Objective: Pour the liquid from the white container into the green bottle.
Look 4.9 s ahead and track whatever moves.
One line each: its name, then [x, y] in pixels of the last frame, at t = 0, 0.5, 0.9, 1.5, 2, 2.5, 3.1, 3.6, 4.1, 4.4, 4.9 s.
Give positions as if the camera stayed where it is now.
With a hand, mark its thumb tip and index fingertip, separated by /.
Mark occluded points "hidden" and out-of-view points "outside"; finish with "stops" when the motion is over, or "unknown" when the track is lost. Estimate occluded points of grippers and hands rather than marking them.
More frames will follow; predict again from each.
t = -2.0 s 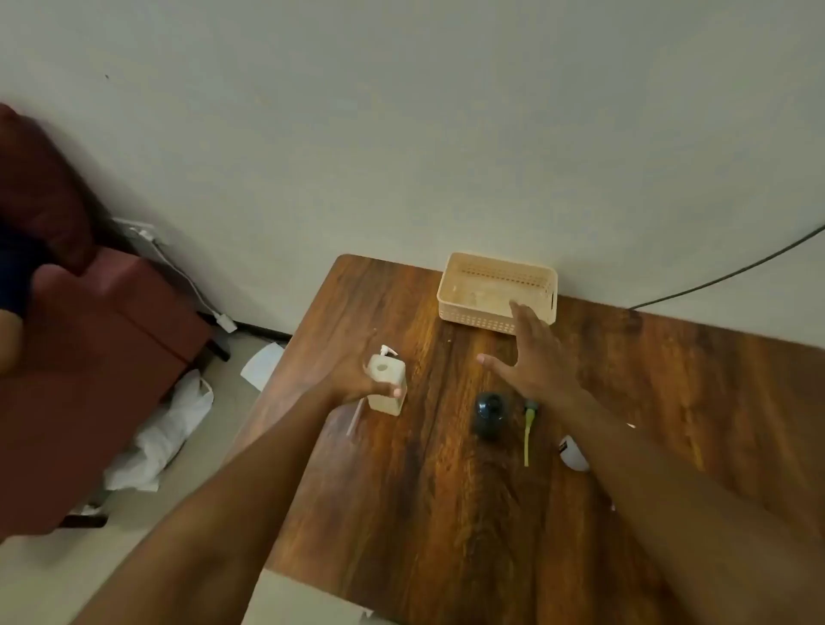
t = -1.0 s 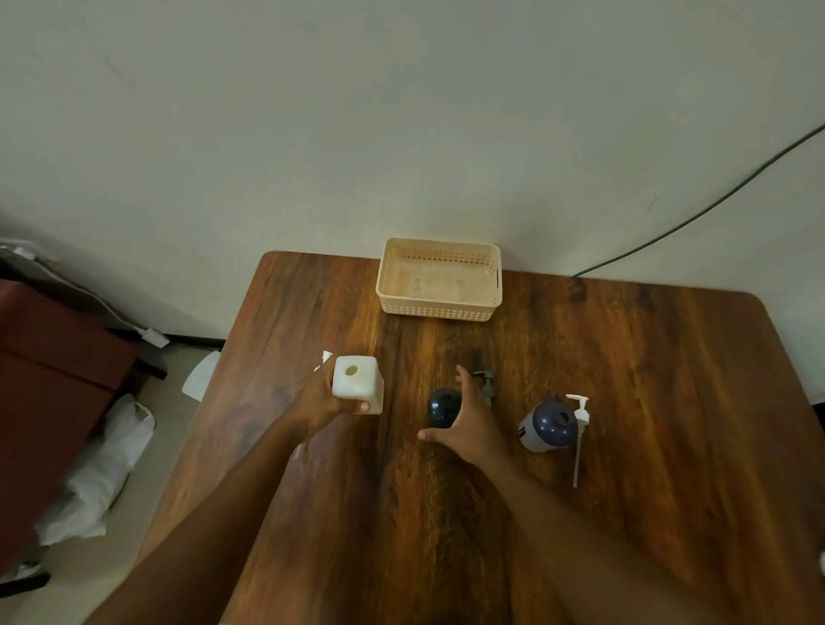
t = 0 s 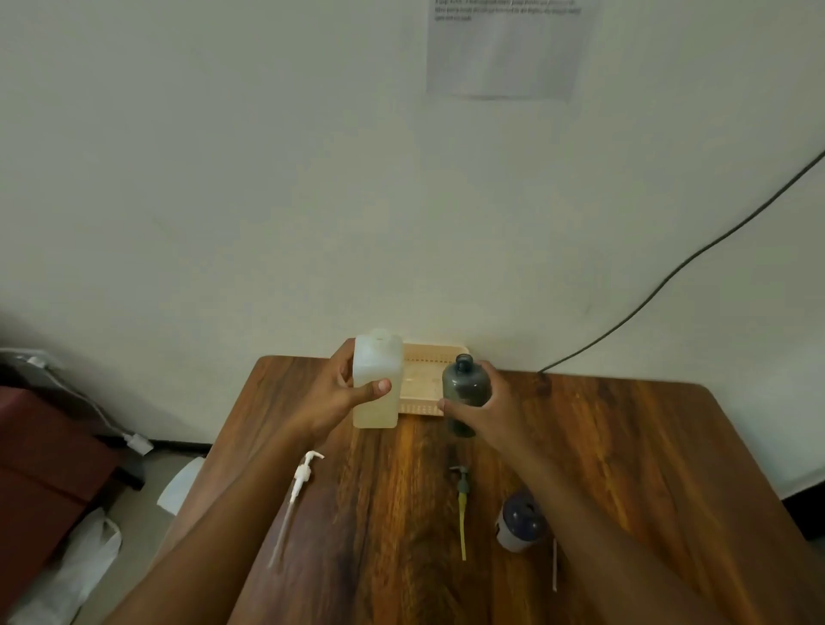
white translucent container: [378, 380] [385, 339] [398, 332] [408, 337] [411, 320] [415, 301] [416, 283] [424, 275] [425, 269] [427, 266] [429, 261]
green bottle: [465, 393] [493, 326] [497, 330] [508, 340] [519, 342] [528, 342] [532, 336] [539, 337] [540, 334] stops
left hand: [389, 382]/[380, 343] [402, 330]/[398, 279] [422, 330]/[417, 267] [437, 338]/[437, 270] [442, 328]/[447, 260] [451, 308]/[463, 243] [458, 295]/[476, 225] [466, 291]/[486, 219] [470, 288]/[493, 214] [471, 286]/[495, 212] [474, 283]/[500, 208]
right hand: [438, 403]/[462, 365] [465, 345]/[481, 284] [469, 357]/[479, 288] [481, 371]/[491, 295] [489, 366]/[503, 296] [499, 363]/[517, 289] [501, 354]/[521, 290] [507, 353]/[528, 291] [508, 352]/[529, 285] [510, 351]/[530, 284] [512, 350]/[537, 283]

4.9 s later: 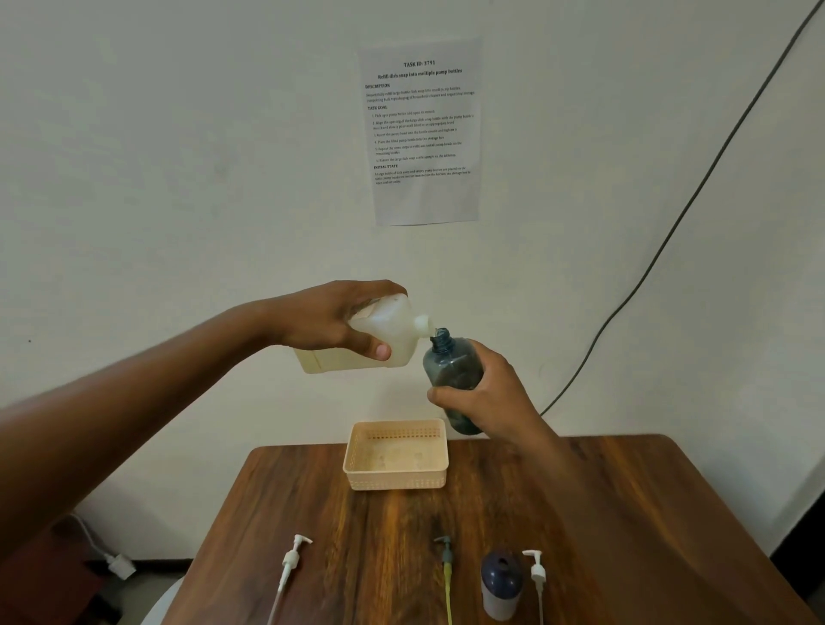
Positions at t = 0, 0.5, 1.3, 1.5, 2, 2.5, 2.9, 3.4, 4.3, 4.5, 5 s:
white translucent container: [362, 336] [362, 333] [364, 326] [363, 325] [361, 321] [361, 319] [361, 318] [361, 315] [342, 313] [340, 312] [335, 312]
green bottle: [455, 380] [456, 379] [458, 376] [458, 374] [457, 371] [456, 369] [457, 368] [458, 367] [440, 363] stops
left hand: [389, 347]/[409, 299] [392, 343]/[412, 296] [394, 338]/[414, 293] [394, 338]/[414, 293] [390, 335]/[411, 288] [391, 334]/[414, 288] [394, 331]/[415, 284] [392, 330]/[415, 285] [374, 329]/[395, 277] stops
right hand: [428, 392]/[443, 346] [428, 390]/[445, 343] [431, 386]/[449, 335] [431, 383]/[449, 335] [429, 381]/[447, 333] [428, 381]/[447, 335] [429, 379]/[448, 330] [431, 377]/[451, 326] [413, 375]/[427, 327] stops

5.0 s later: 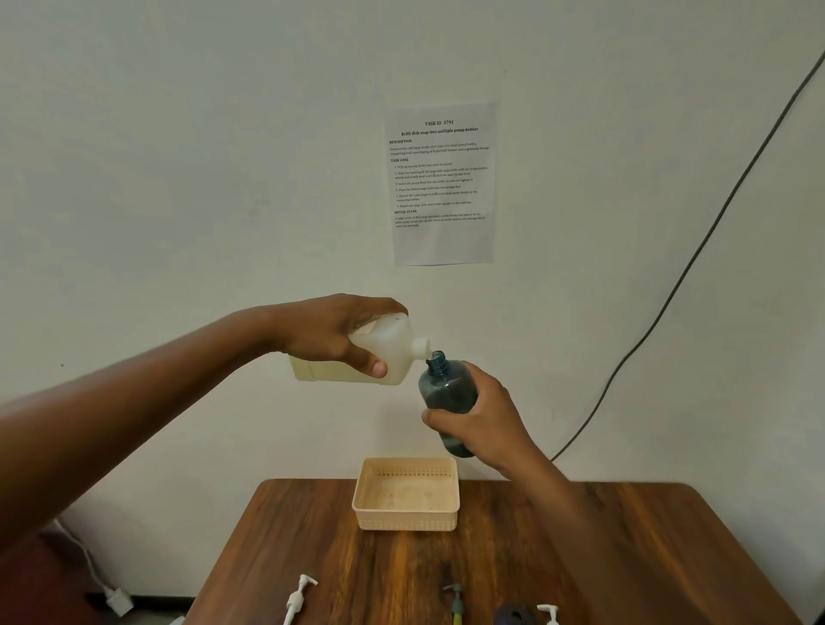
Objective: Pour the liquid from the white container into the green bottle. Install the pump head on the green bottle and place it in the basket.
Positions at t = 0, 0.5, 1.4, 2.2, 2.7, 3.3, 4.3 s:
white translucent container: [357, 350] [357, 350] [360, 350] [379, 368] [354, 454] [330, 546] [335, 571]
green bottle: [450, 403] [449, 405] [451, 406] [443, 394] [433, 431] [400, 472] [435, 499]
left hand: [389, 366]/[411, 318] [390, 365]/[411, 317] [390, 365]/[413, 319] [397, 359]/[396, 321] [365, 457]/[359, 421] [333, 569]/[330, 532] [367, 556]/[350, 503]
right hand: [423, 413]/[442, 365] [422, 415]/[440, 366] [423, 415]/[440, 370] [412, 394]/[438, 359] [401, 439]/[426, 400] [372, 486]/[394, 446] [408, 514]/[428, 479]

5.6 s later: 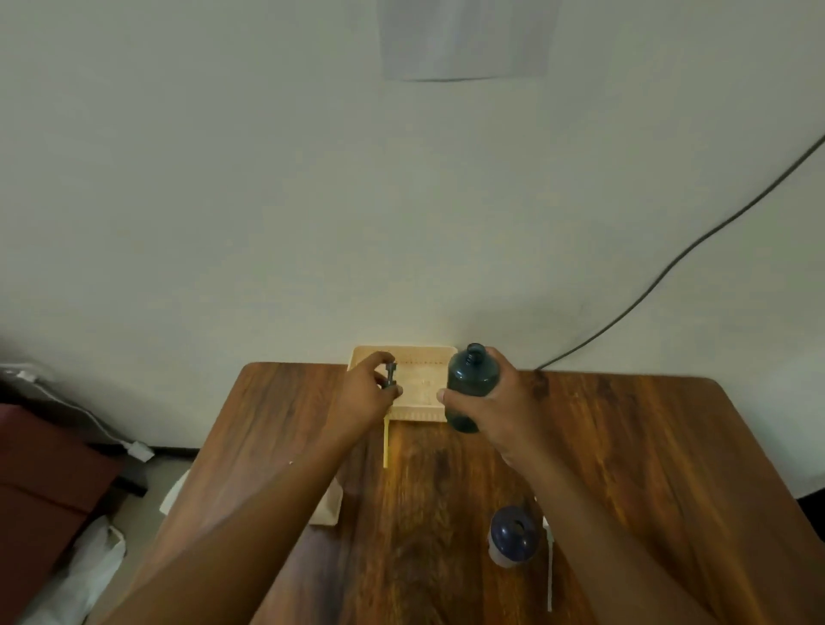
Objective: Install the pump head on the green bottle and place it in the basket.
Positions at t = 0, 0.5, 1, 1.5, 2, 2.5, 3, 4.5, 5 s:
green bottle: [470, 388] [432, 287] [415, 255] [424, 240] [435, 212] [456, 205] [459, 202] [471, 187] [471, 204]
green pump head with yellow tube: [388, 405] [345, 98] outside outside outside outside outside outside outside
left hand: [401, 389]/[395, 360] [368, 81]/[352, 7] outside outside outside [482, 60]/outside [502, 39]/outside [516, 10]/[476, 8] [533, 33]/[476, 35]
right hand: [436, 397]/[463, 355] [383, 287]/[419, 238] [352, 251]/[397, 194] [363, 238]/[406, 177] [371, 192]/[423, 129] [390, 179]/[446, 117] [394, 174]/[450, 112] [398, 152]/[462, 79] [401, 168]/[469, 94]

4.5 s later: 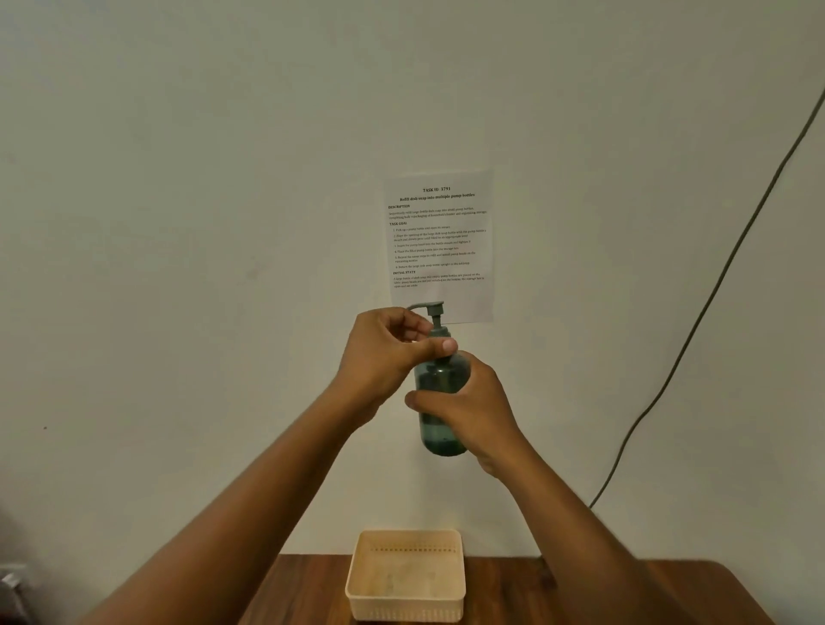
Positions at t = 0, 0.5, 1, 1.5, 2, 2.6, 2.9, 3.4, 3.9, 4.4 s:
green bottle: [442, 403] [444, 411] [448, 417] [445, 430] [428, 426] [382, 465] [377, 493] [369, 538] [367, 546] [371, 551]
green pump head with yellow tube: [437, 325] [440, 334] [446, 339] [440, 350] [424, 359] [382, 425] [379, 461] [371, 515] [368, 524] [368, 521]
left hand: [451, 340]/[436, 334] [459, 346]/[437, 343] [445, 349]/[457, 338] [449, 356]/[451, 364] [417, 359]/[414, 351] [354, 466]/[337, 425] [352, 499]/[337, 461] [345, 540]/[331, 505] [339, 552]/[324, 520] [330, 573]/[309, 539]
right hand: [404, 390]/[434, 354] [406, 395]/[438, 359] [416, 408]/[429, 372] [412, 425]/[418, 385] [402, 415]/[414, 382] [363, 467]/[382, 435] [362, 500]/[379, 468] [358, 553]/[368, 524] [357, 562]/[370, 528] [356, 575]/[377, 534]

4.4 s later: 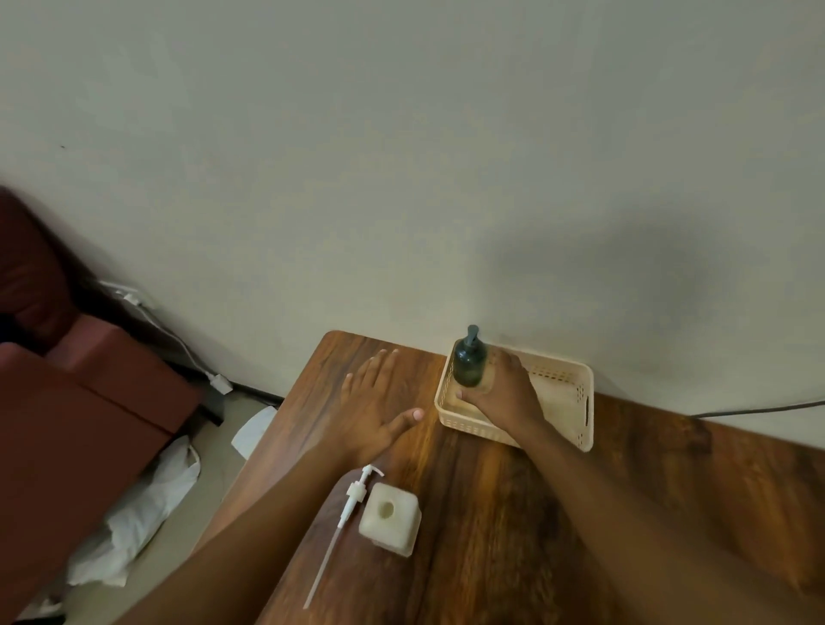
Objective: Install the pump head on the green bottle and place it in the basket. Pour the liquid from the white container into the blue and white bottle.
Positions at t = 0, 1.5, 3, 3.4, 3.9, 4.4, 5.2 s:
white translucent container: [391, 519] [491, 547] [689, 394] outside outside outside outside
left hand: [425, 405]/[397, 349] [513, 607]/[499, 517] outside/[781, 199] unknown
right hand: [453, 395]/[484, 353] [643, 599]/[706, 520] outside unknown

